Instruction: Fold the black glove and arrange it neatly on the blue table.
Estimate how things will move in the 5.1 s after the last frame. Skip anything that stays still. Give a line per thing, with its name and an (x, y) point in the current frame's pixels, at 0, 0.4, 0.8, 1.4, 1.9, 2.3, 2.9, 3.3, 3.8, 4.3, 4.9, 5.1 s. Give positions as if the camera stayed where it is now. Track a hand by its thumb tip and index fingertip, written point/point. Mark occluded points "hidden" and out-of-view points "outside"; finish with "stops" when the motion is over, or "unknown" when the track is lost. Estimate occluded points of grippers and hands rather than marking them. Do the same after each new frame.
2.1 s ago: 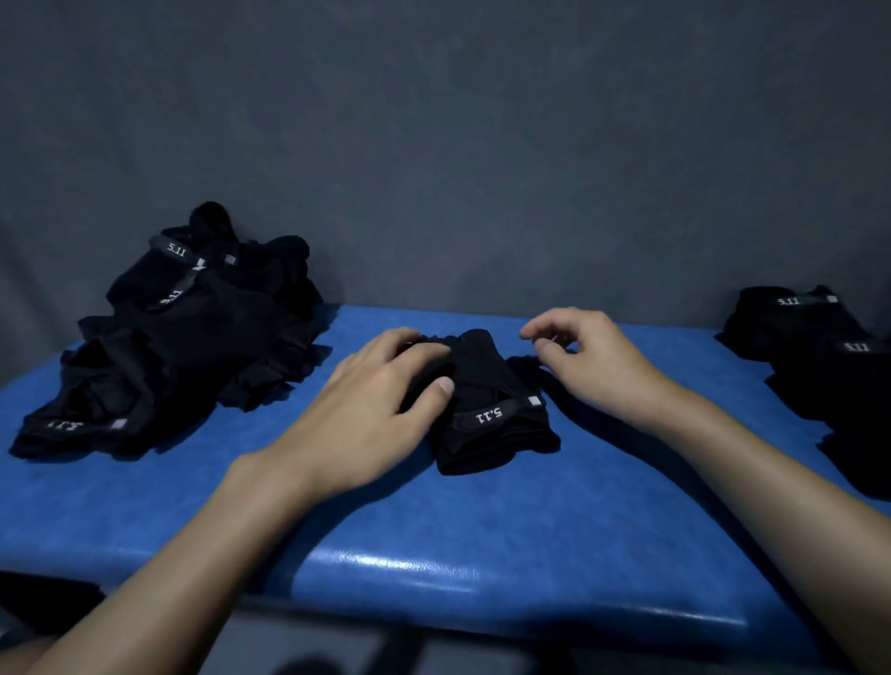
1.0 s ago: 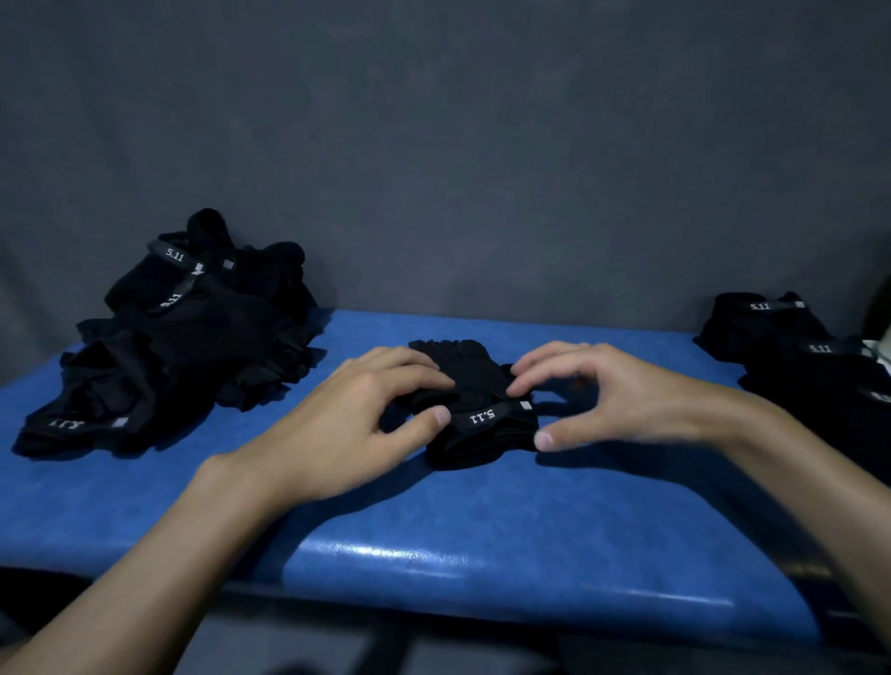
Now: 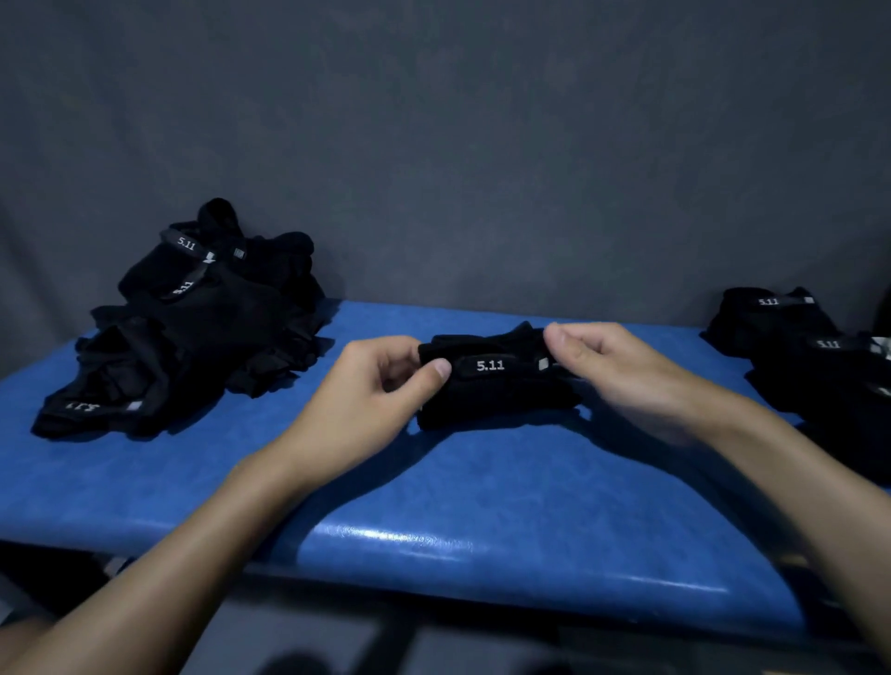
pair of black fingerless gloves: (494, 379) (478, 371) (482, 370) (648, 454) outside outside outside outside stops
left hand: (448, 364)/(438, 392) (448, 350)/(435, 345) (447, 382)/(447, 348) (645, 495)/(632, 415) outside outside outside outside/(845, 416) (434, 326)/(408, 313) (267, 315)/(266, 290) (247, 315)/(237, 259) (245, 300)/(229, 251)
right hand: (539, 334)/(513, 368) (508, 351)/(509, 381) (502, 368)/(525, 308) (714, 521)/(699, 408) outside outside outside outside (497, 339)/(489, 315) (299, 291)/(295, 260) (310, 269)/(292, 242) (331, 251)/(314, 225)

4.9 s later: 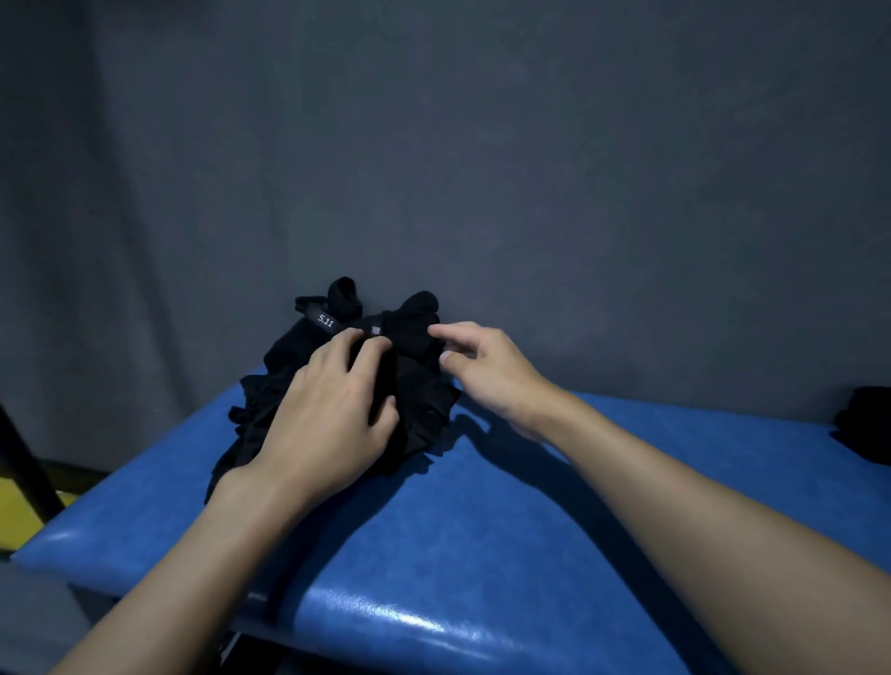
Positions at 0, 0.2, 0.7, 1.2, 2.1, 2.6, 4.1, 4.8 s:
black fingerless glove: (414, 397) (434, 396) (461, 421) (512, 405) (603, 438) (636, 497) (628, 499) (639, 507)
left hand: (392, 397)/(383, 343) (395, 384)/(379, 336) (429, 400)/(427, 359) (479, 372)/(476, 327) (573, 365)/(578, 383) (587, 454)/(576, 416) (590, 447)/(571, 416) (453, 389)/(449, 359)
right hand: (445, 353)/(426, 326) (469, 338)/(452, 313) (465, 406)/(467, 398) (519, 356)/(522, 355) (650, 429)/(643, 406) (665, 446)/(674, 419) (647, 468)/(633, 436) (463, 356)/(471, 346)

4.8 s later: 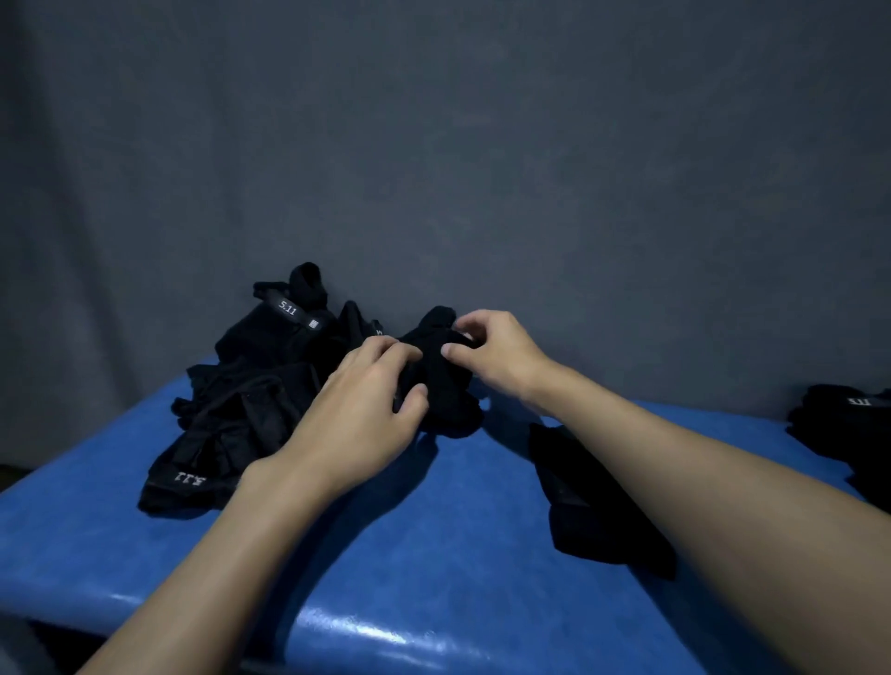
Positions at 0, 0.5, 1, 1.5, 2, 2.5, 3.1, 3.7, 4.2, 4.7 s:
black fingerless glove: (599, 508) (599, 508) (599, 508) (594, 467) (617, 454) stops
black fingerless glove: (440, 373) (458, 353) (512, 433) (511, 427) (570, 445) (587, 571) (594, 588) (588, 579) (590, 578) (599, 581)
left hand: (423, 382)/(419, 350) (426, 354)/(415, 298) (478, 386)/(480, 354) (468, 380)/(474, 355) (558, 416)/(549, 394) (541, 522)/(545, 498) (590, 648)/(592, 536) (578, 657)/(594, 552) (591, 669)/(602, 560) (612, 650)/(578, 518)
right hand: (434, 347)/(443, 337) (476, 315)/(476, 312) (543, 380)/(538, 357) (580, 465)/(577, 417) (620, 403)/(606, 394) (617, 504)/(614, 473) (617, 482)/(632, 504) (626, 478)/(636, 497) (632, 525)/(632, 491) (641, 567)/(640, 548)

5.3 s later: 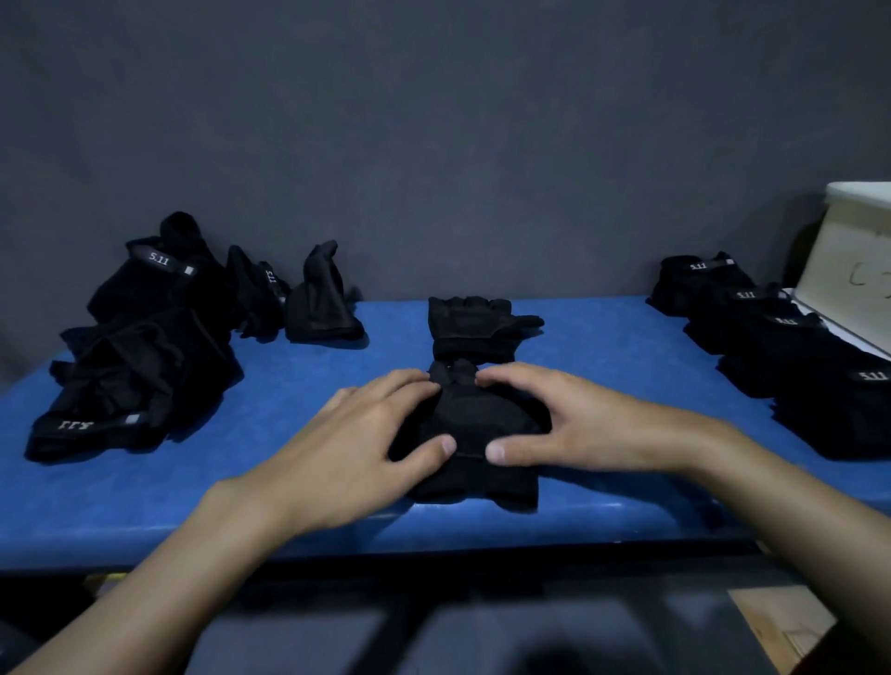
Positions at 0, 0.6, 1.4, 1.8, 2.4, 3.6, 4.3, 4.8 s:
black fingerless glove: (476, 437) (468, 436) (472, 465) stops
black fingerless glove: (323, 302) (323, 302) (309, 293) (328, 283) (376, 298) (393, 318) (459, 359) (469, 400)
left hand: (455, 436)/(449, 382) (446, 446)/(440, 379) (302, 340)/(305, 324) (281, 310)/(284, 290) (354, 292)/(364, 283) (347, 290)/(319, 247) (383, 310)/(394, 302) (432, 377)/(423, 372)
right hand: (482, 451)/(467, 374) (488, 475)/(464, 374) (319, 302)/(318, 287) (375, 273)/(354, 274) (404, 278)/(393, 291) (419, 269)/(400, 270) (498, 279)/(490, 302) (491, 371)/(491, 343)

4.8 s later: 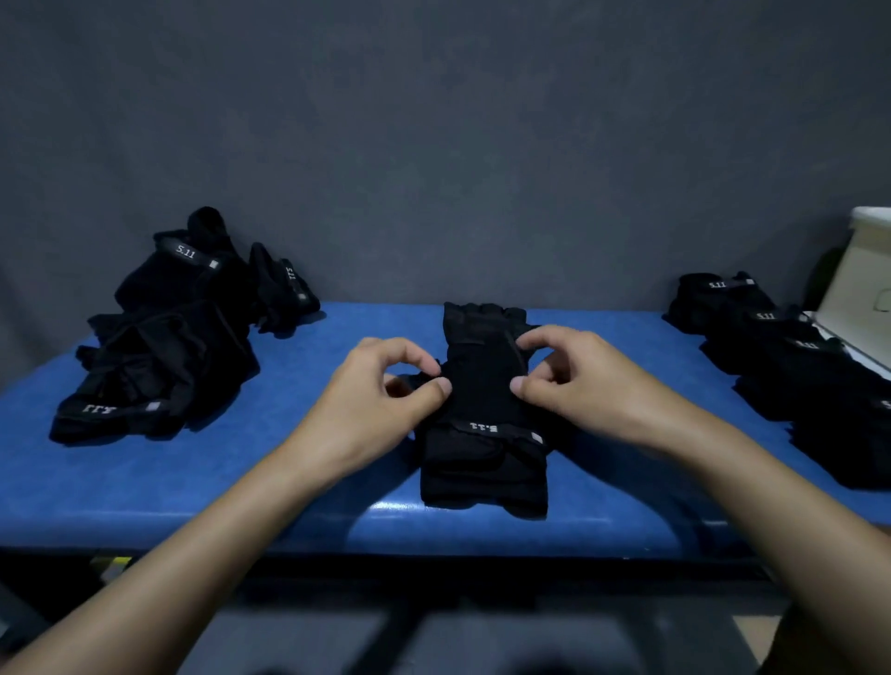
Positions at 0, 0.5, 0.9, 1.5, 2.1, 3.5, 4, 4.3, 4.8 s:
black fingerless glove: (484, 487) (484, 487) (484, 487) (484, 487) (486, 479) (487, 474) (498, 433) (488, 406) (480, 410)
black fingerless glove: (484, 406) (482, 420) (492, 420) (492, 423) (481, 432) (482, 430) (496, 425) (487, 395) (479, 401)
left hand: (447, 381)/(439, 376) (463, 412)/(462, 388) (501, 494)/(515, 432) (465, 390)/(481, 375) (455, 444)/(451, 374) (463, 494)/(479, 428) (464, 457)/(457, 432) (453, 392)/(458, 395) (454, 417)/(448, 373)
right hand: (506, 378)/(507, 350) (499, 403)/(495, 387) (539, 427)/(544, 416) (533, 386)/(527, 368) (502, 450)/(491, 381) (535, 527)/(506, 447) (538, 420)/(528, 420) (531, 378)/(517, 350) (507, 373)/(524, 370)

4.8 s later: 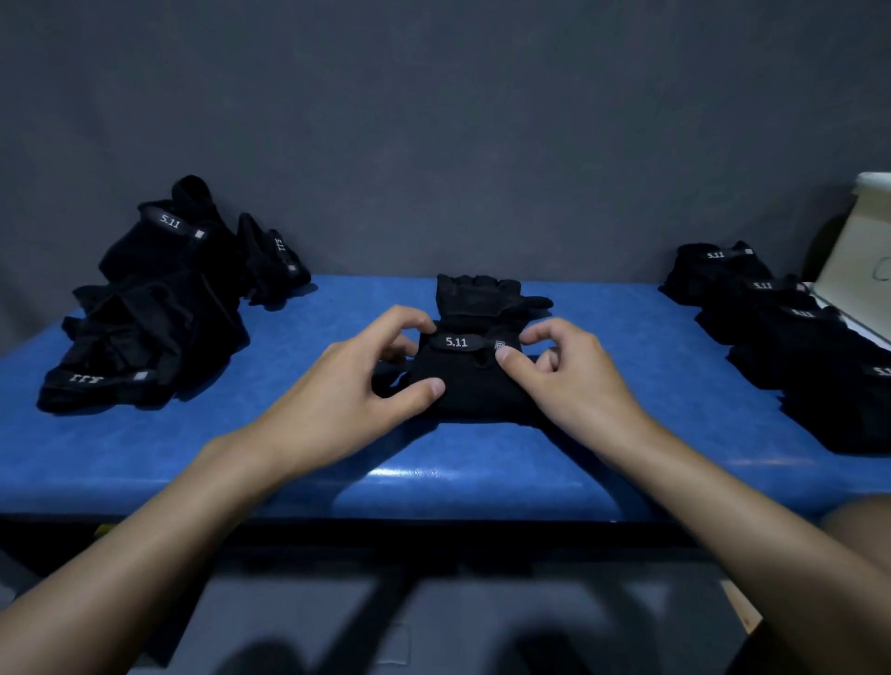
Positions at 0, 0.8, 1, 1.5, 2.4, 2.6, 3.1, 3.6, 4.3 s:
black fingerless glove: (471, 379) (639, 369) (655, 346) (622, 293) (603, 269) stops
black fingerless glove: (471, 372) (632, 365) (649, 342) (619, 291) (602, 266) stops
black fingerless glove: hidden hidden hidden hidden hidden hidden (150, 324) (150, 324) (229, 318)
left hand: (443, 385)/(437, 341) (631, 394)/(616, 336) (643, 363)/(626, 308) (603, 299)/(590, 259) (583, 275)/(575, 233) (531, 283)/(525, 269) (458, 326)/(463, 314) (268, 281)/(272, 267) (138, 266)/(166, 248)
right hand: (498, 342)/(516, 340) (684, 366)/(693, 347) (666, 402)/(670, 365) (615, 331)/(630, 303) (600, 303)/(611, 270) (568, 316)/(566, 289) (496, 349)/(487, 328) (331, 298)/(326, 283) (198, 302)/(210, 292)

